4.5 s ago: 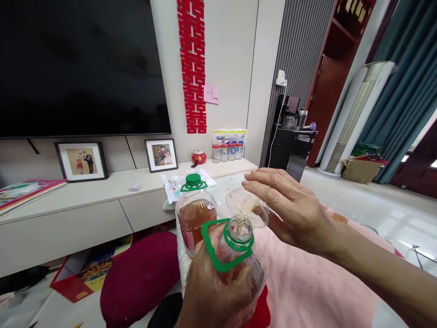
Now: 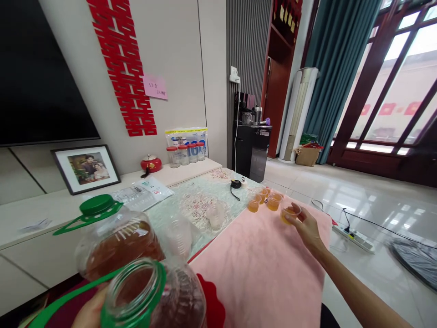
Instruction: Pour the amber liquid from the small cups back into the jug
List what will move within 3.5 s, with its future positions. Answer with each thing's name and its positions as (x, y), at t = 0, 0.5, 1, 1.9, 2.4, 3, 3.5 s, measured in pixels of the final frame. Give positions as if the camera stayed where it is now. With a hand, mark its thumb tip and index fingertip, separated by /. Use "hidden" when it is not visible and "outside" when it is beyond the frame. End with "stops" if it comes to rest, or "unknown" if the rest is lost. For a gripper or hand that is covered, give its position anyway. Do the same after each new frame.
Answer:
small clear plastic cup: (290, 213) (219, 223) (169, 232) (146, 243) (143, 243) (130, 256) (109, 278)
right hand: (286, 211)/(290, 204) (213, 241)/(214, 203) (167, 250)/(159, 205) (178, 238)/(125, 217) (176, 240)/(123, 217) (168, 241)/(100, 237) (150, 252)/(73, 265)

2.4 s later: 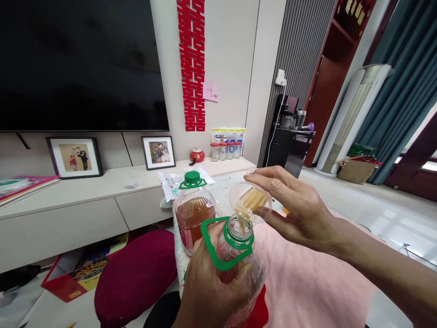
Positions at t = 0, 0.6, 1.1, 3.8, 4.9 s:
small clear plastic cup: (251, 200) (249, 204) (246, 210) hidden hidden
right hand: (265, 205)/(246, 181) (263, 203)/(242, 188) (260, 205)/(235, 197) (280, 208)/(284, 205) (280, 202)/(284, 197)

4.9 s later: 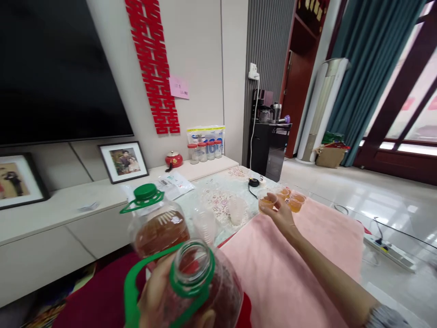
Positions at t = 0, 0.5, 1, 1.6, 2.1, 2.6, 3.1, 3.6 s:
open plastic jug with green handle: hidden (202, 315) outside outside stops
small clear plastic cup: (267, 203) (226, 210) (208, 219) (204, 222) (201, 224) (198, 228) (193, 237) (179, 253)
right hand: (261, 201)/(265, 194) (220, 227)/(217, 189) (219, 224)/(193, 199) (219, 226)/(191, 201) (219, 224)/(188, 203) (218, 224)/(185, 202) (209, 223)/(178, 211) (201, 236)/(164, 230)

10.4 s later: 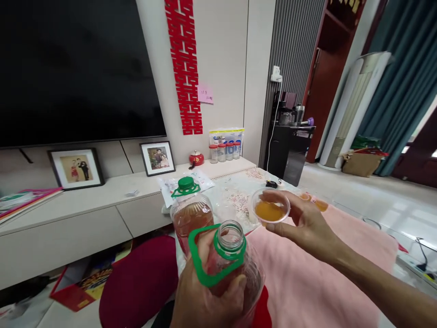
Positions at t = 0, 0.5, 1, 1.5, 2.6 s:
small clear plastic cup: (270, 208) (247, 205) (244, 205) (243, 205) (237, 211)
left hand: (236, 267)/(230, 232) (235, 269)/(235, 251) (234, 270)/(235, 258) (234, 268)/(235, 261) (236, 268)/(232, 265)
right hand: (266, 222)/(263, 196) (252, 213)/(239, 191) (258, 208)/(238, 189) (256, 207)/(236, 189) (252, 202)/(228, 192)

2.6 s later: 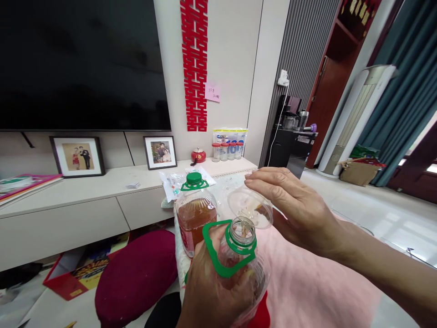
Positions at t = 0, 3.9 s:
left hand: (245, 262)/(242, 259) (243, 257)/(239, 233)
right hand: (264, 200)/(245, 188) (271, 216)/(267, 185)

